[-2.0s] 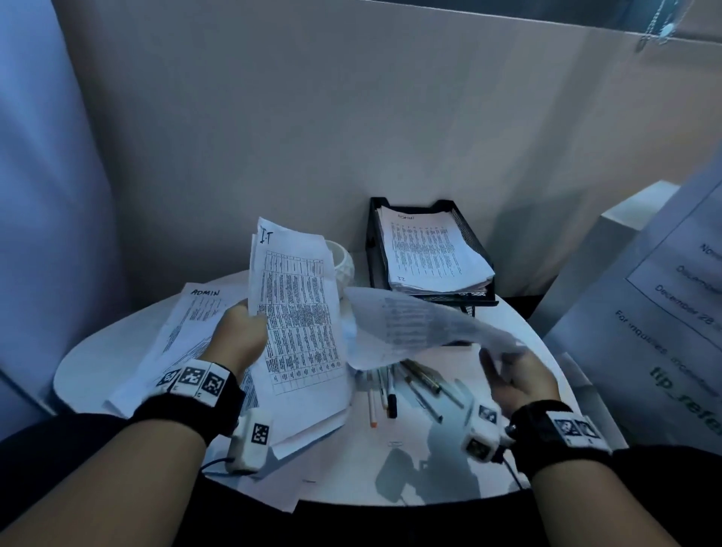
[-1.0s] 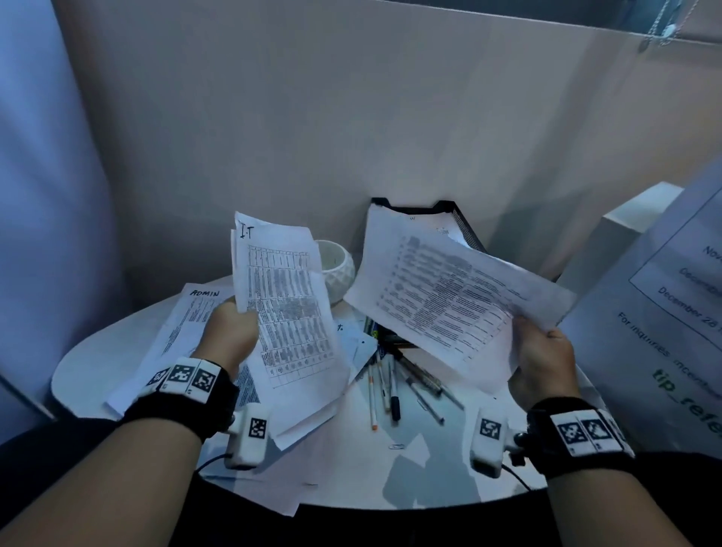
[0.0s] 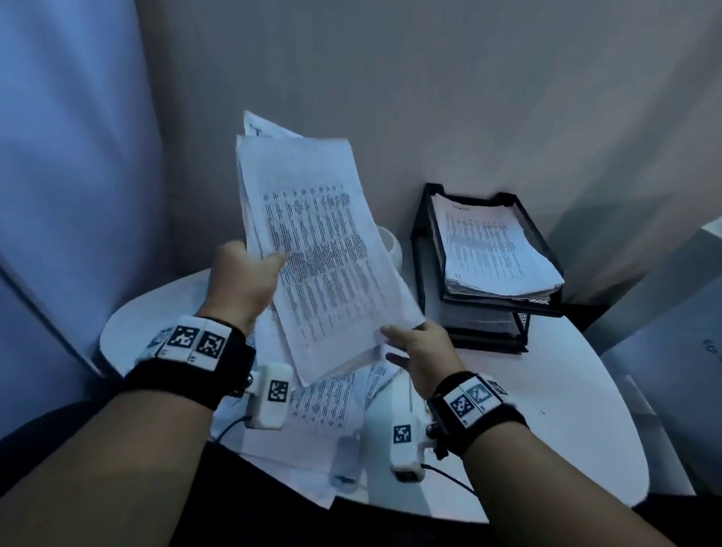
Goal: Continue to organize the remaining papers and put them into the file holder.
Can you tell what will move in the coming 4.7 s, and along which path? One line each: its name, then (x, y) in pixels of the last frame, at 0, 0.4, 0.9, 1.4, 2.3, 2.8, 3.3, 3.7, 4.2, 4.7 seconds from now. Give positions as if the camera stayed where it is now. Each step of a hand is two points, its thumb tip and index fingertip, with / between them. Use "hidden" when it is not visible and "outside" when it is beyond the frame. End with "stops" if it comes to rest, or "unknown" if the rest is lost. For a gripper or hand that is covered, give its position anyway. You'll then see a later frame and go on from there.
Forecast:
stack of printed papers with IT sheet: (314, 257) (288, 244) (279, 241) (272, 245) (377, 337) (438, 307) (417, 353) (416, 349) (417, 302) (388, 317)
unlabelled printed sheet: (322, 254) (293, 248) (285, 244) (276, 247) (378, 324) hidden hidden hidden hidden hidden
printed sheet marked H.R.: (325, 406) (312, 401) (311, 393) (300, 389) (460, 352) (454, 312) (426, 357) (422, 352) (427, 306) (392, 319)
left hand: (289, 245)/(274, 261) (260, 243)/(254, 246) (250, 239)/(250, 237) (246, 241)/(243, 242) (368, 301)/(382, 293) (404, 311)/(390, 311) (364, 357)/(372, 340) (353, 365)/(364, 371) (362, 310)/(373, 305) (355, 306)/(357, 300)
right hand: (384, 330)/(390, 324) (352, 376)/(375, 364) (336, 385)/(372, 373) (355, 383)/(354, 380) (488, 367)/(486, 350) (490, 330)/(493, 333) (471, 371)/(477, 357) (462, 386)/(456, 359) (468, 366)/(473, 352) (428, 390)/(421, 382)

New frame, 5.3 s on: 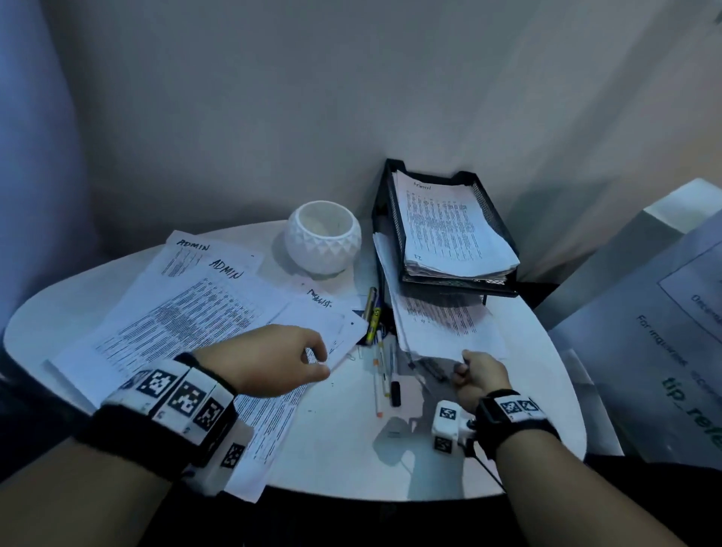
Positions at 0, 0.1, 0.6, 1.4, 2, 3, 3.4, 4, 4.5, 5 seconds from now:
stack of printed papers with IT sheet: (440, 314) (437, 303) (413, 297) (422, 297) (422, 297) (422, 297) (422, 297) hidden hidden hidden
printed sheet marked H.R.: (440, 314) (437, 303) (413, 297) hidden hidden hidden hidden hidden hidden hidden
printed sheet marked Admin in small letters: (271, 412) (271, 412) (271, 412) (247, 383) (270, 356) (230, 272) (207, 268) (265, 284) (181, 164) (133, 79)
printed sheet marked Tasklist: (327, 310) (327, 310) (327, 310) (327, 310) hidden (316, 362) (311, 372) (422, 315) (319, 290) (249, 239)
left hand: (333, 365)/(327, 358) (331, 373)/(327, 364) (326, 369)/(324, 359) (285, 318)/(284, 308) (277, 305)/(275, 297) (210, 235)/(215, 259) (202, 235)/(205, 257) (243, 251)/(248, 267) (280, 217)/(291, 227) (179, 218)/(161, 238)
right hand: (461, 361)/(468, 359) (461, 343)/(466, 338) (456, 291)/(446, 299) (328, 328)/(355, 304) (368, 329)/(365, 325) (341, 356)/(352, 351) (344, 332)/(345, 336) (485, 271)/(480, 275) (376, 255)/(382, 254) (310, 312)/(322, 317)

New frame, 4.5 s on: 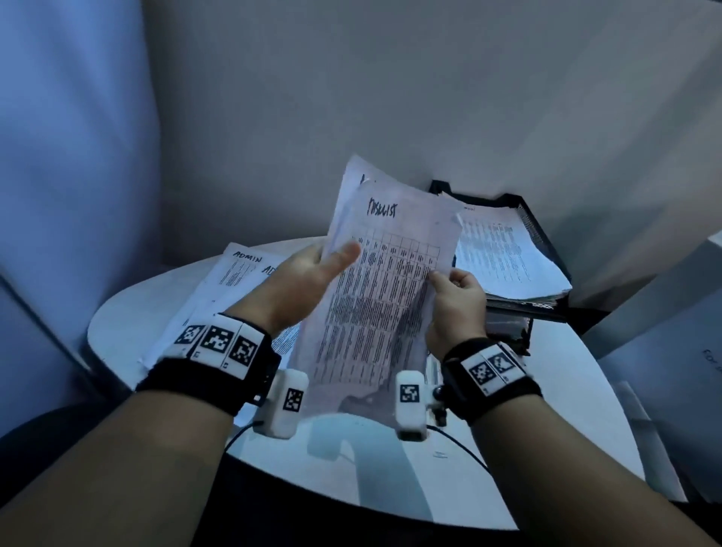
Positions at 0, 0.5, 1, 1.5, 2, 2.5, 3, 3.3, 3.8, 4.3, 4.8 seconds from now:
printed sheet marked Admin in small letters: (347, 197) (289, 120) (282, 118) (310, 128) hidden hidden hidden hidden hidden hidden hidden
printed sheet marked Tasklist: (372, 305) (310, 253) (310, 256) (307, 264) (383, 286) hidden hidden hidden hidden hidden hidden
printed sheet marked Task List: hidden (342, 367) (356, 327) (402, 325) (506, 330) (423, 332) (329, 252) (313, 255) (306, 252) (316, 266) (352, 274)
printed sheet marked ADMIN: (233, 315) (233, 315) (233, 315) (233, 315) (233, 315) (233, 315) (233, 315) (317, 401) (320, 380) (391, 345) (442, 309)
left hand: (361, 236)/(357, 244) (260, 233)/(247, 251) (261, 232)/(246, 249) (262, 234)/(252, 253) (357, 267)/(356, 279) (405, 281)/(407, 297) (279, 229)/(265, 250) (268, 231)/(250, 252) (259, 233)/(248, 251) (263, 238)/(262, 255) (334, 268)/(339, 274)
right hand: (431, 274)/(437, 272) (359, 325)/(368, 331) (351, 359)/(360, 337) (449, 335)/(445, 340) (598, 295)/(596, 295) (510, 272)/(529, 280) (398, 322)/(407, 320) (340, 367)/(363, 351) (358, 368)/(377, 345) (434, 358)/(424, 354) (466, 355)/(457, 342)

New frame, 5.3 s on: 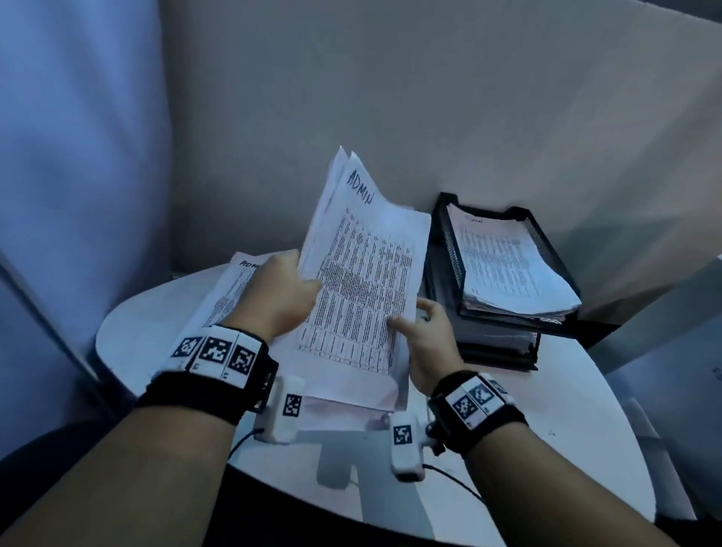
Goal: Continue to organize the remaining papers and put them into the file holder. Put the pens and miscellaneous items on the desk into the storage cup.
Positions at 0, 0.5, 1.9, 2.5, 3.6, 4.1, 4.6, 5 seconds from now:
printed sheet marked ADMIN: (361, 288) (227, 211) (303, 266) hidden hidden hidden hidden hidden
printed sheet marked ADMIN: (226, 299) hidden (449, 387) (487, 373) (422, 394) (418, 332) (474, 362) (502, 342)
left hand: (322, 277)/(328, 268) (177, 218)/(183, 220) (261, 258)/(272, 254) (413, 312)/(419, 327) (345, 395)/(341, 400) (367, 357)/(371, 359) (391, 372)/(387, 375) (398, 399)/(390, 393)
right hand: (391, 325)/(409, 308) (283, 351)/(288, 338) (492, 361)/(488, 364) (484, 388)/(479, 371) (435, 420)/(428, 401) (454, 411)/(454, 411) (481, 426)/(480, 420) (512, 378)/(513, 375)

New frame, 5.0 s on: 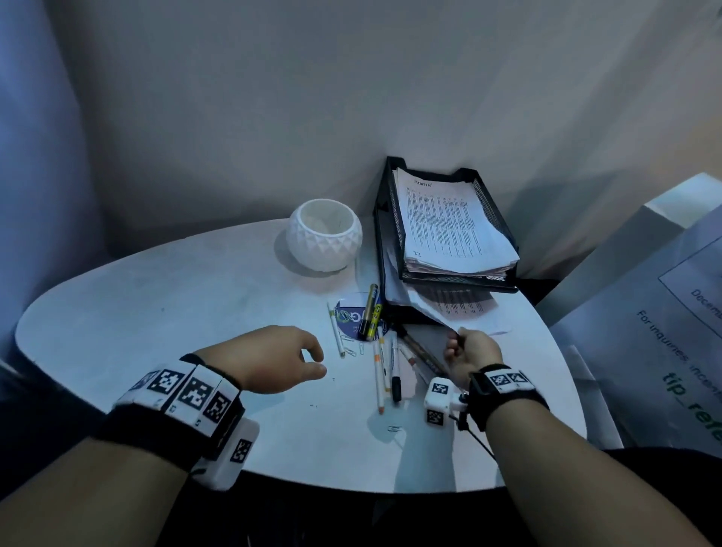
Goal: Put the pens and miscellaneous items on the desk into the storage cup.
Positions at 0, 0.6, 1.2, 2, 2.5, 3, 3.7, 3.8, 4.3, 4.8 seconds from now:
printed sheet marked ADMIN: (440, 302) (408, 295) (413, 295) (423, 296) stops
white faceted storage cup: (324, 235) (324, 235) (309, 228) (275, 281) (313, 348) (317, 341) (316, 337) (316, 337) (320, 345) (308, 346)
pair of thin white pens: (415, 367) (415, 367) hidden hidden (421, 377) (418, 368) (446, 361) (450, 359) (441, 300) (325, 318)
white and orange pens: (380, 374) (380, 374) (380, 374) (380, 374) (380, 374) (380, 374) (380, 374) (380, 374) (380, 374) (385, 359)
left hand: (328, 364)/(324, 360) (323, 355)/(322, 350) (309, 341)/(310, 333) (295, 324)/(309, 288) (306, 372)/(306, 367) (313, 366)/(315, 357) (310, 362)/(314, 357) (311, 362)/(313, 357) (314, 368)/(320, 360) (311, 371)/(319, 358)
right hand: (456, 336)/(455, 334) (439, 298)/(434, 290) (325, 254)/(332, 229) (305, 338)/(312, 313) (437, 380)/(428, 372) (439, 383)/(430, 375) (455, 378)/(456, 385) (458, 380)/(459, 386) (421, 322)/(423, 308) (349, 296)/(351, 285)

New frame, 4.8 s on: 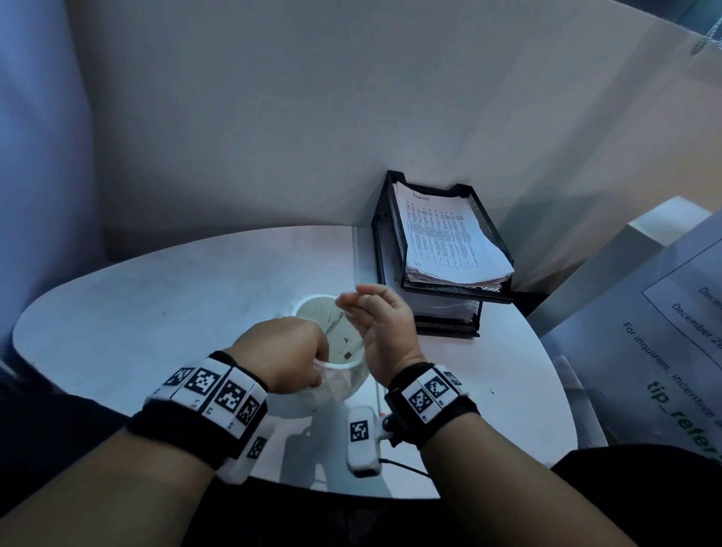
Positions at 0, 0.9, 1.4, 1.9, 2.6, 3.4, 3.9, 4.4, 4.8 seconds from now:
white faceted storage cup: (325, 347) (305, 320) (304, 322) (307, 331) (259, 314) (281, 314) (314, 342) (319, 342) (336, 355)
white and orange pens: (386, 365) (394, 338) (382, 352) (378, 285) (252, 290) hidden hidden hidden hidden
thin white pen: (327, 324) (327, 324) (327, 324) (327, 324) (327, 324) (360, 319) (428, 343) (445, 328) (382, 309)
brown marker with black cap: (417, 356) (417, 356) (417, 356) (417, 356) (417, 356) (417, 356) (412, 348) (437, 325) (387, 286)
left hand: (320, 374)/(327, 361) (298, 346)/(305, 338) (297, 348)/(303, 341) (298, 355)/(303, 348) (256, 339)/(258, 334) (274, 338)/(280, 328) (303, 363)/(311, 357) (308, 363)/(317, 357) (320, 382)/(329, 371)
right hand: (357, 302)/(359, 291) (389, 350)/(387, 354) (387, 362)/(393, 367) (381, 273)/(377, 271) (345, 276)/(339, 275) (358, 329)/(354, 333) (426, 360)/(427, 359) (433, 350)/(434, 353) (375, 295)/(378, 281)

